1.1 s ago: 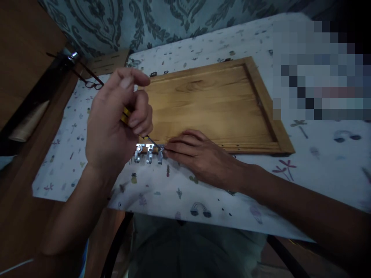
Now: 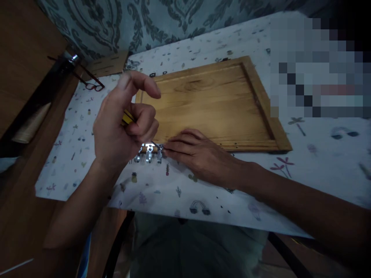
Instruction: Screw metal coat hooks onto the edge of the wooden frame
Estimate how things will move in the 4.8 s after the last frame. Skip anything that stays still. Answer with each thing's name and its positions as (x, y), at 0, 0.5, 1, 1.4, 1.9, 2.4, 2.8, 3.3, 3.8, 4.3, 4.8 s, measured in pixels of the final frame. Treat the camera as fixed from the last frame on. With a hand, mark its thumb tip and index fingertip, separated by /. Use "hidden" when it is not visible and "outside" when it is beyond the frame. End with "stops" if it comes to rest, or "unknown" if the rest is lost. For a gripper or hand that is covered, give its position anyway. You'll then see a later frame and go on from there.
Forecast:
yellow and black screwdriver: (132, 122) (113, 118) (131, 124) (134, 128) (132, 129) (147, 130) (146, 124) (151, 129) (137, 120) (133, 129) (135, 132)
left hand: (130, 63)/(155, 99) (87, 56)/(122, 85) (123, 77)/(142, 98) (143, 91)/(161, 99) (121, 74)/(133, 80) (169, 75)/(182, 83) (162, 86)/(178, 84) (173, 94)/(184, 98) (147, 46)/(150, 50) (134, 69)/(141, 76) (129, 76)/(133, 82)

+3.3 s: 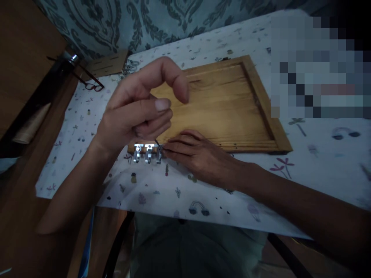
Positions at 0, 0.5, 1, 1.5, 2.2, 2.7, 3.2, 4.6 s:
yellow and black screwdriver: (150, 131) (136, 122) (132, 131) (134, 134) (141, 136) (147, 137) hidden (136, 142)
left hand: (171, 96)/(182, 100) (145, 47)/(147, 53) (132, 71)/(139, 78) (127, 77)/(131, 84) (145, 79)/(149, 88) (172, 89)/(179, 89) (186, 108)/(202, 105) (136, 89)/(142, 94)

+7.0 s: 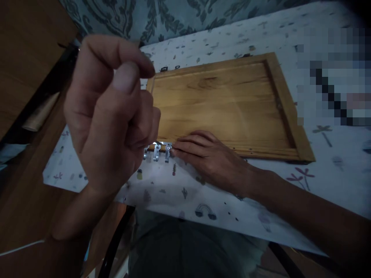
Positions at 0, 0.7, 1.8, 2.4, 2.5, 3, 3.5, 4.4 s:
yellow and black screwdriver: hidden hidden (137, 124) (163, 112) (163, 128) (163, 131) (166, 128) (122, 125)

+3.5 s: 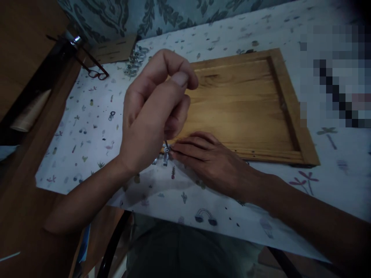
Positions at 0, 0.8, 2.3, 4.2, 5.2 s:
yellow and black screwdriver: (164, 133) (115, 128) (66, 131) hidden (117, 67)
left hand: (187, 71)/(193, 90) (66, 74)/(58, 71) (56, 93)/(57, 100) unknown
right hand: (186, 161)/(170, 154) (185, 161)/(170, 154) (195, 154)/(174, 153) (190, 147)/(176, 148) (195, 147)/(176, 145)

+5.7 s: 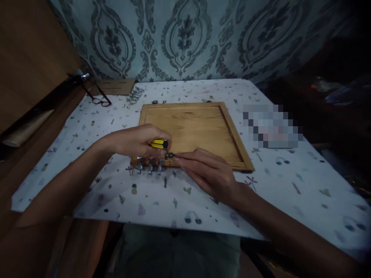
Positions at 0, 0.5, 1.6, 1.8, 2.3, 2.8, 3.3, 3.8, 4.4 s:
yellow and black screwdriver: (156, 144) (147, 143) (148, 163) (148, 163) (149, 164) stops
metal coat hook: (169, 156) (175, 165) (170, 165) (170, 165) (170, 165) (170, 164) (171, 164) (171, 165) (170, 167)
left hand: (163, 153)/(163, 155) (158, 146)/(160, 147) (150, 158)/(167, 159) (152, 158)/(168, 160) (155, 160)/(168, 163) stops
right hand: (184, 168)/(174, 161) (181, 176)/(175, 161) (174, 178)/(167, 168) (175, 178)/(167, 168) (174, 178)/(167, 168) (175, 180)/(167, 168) (176, 182)/(168, 168) (182, 182)/(172, 171) (167, 176)/(171, 159)

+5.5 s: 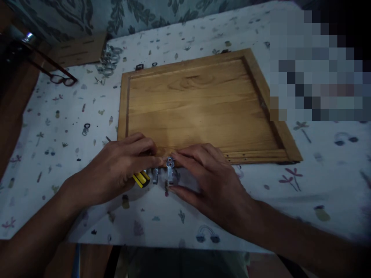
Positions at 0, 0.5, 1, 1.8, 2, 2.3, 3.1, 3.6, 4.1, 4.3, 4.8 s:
yellow and black screwdriver: (137, 177) (139, 178) (137, 177) (132, 179) (148, 183) (153, 182) (154, 184) (153, 184) (153, 183) (155, 184) (65, 141)
left hand: (146, 164)/(170, 163) (146, 164)/(168, 163) (143, 164)/(169, 163) (153, 170)/(163, 152) (174, 187)/(164, 158) (172, 181)/(168, 161) (173, 180)/(169, 164) (169, 177)/(169, 166) (165, 178)/(168, 165) (171, 180)/(168, 164) (101, 127)/(109, 140)
right hand: (170, 183)/(170, 159) (185, 176)/(175, 168) (184, 176)/(173, 173) (186, 176)/(173, 172) (186, 176)/(174, 171) (185, 177)/(174, 174) (189, 177)/(174, 170) (188, 177)/(173, 177) (185, 179)/(174, 174) (188, 179)/(175, 176) (188, 176)/(175, 175)

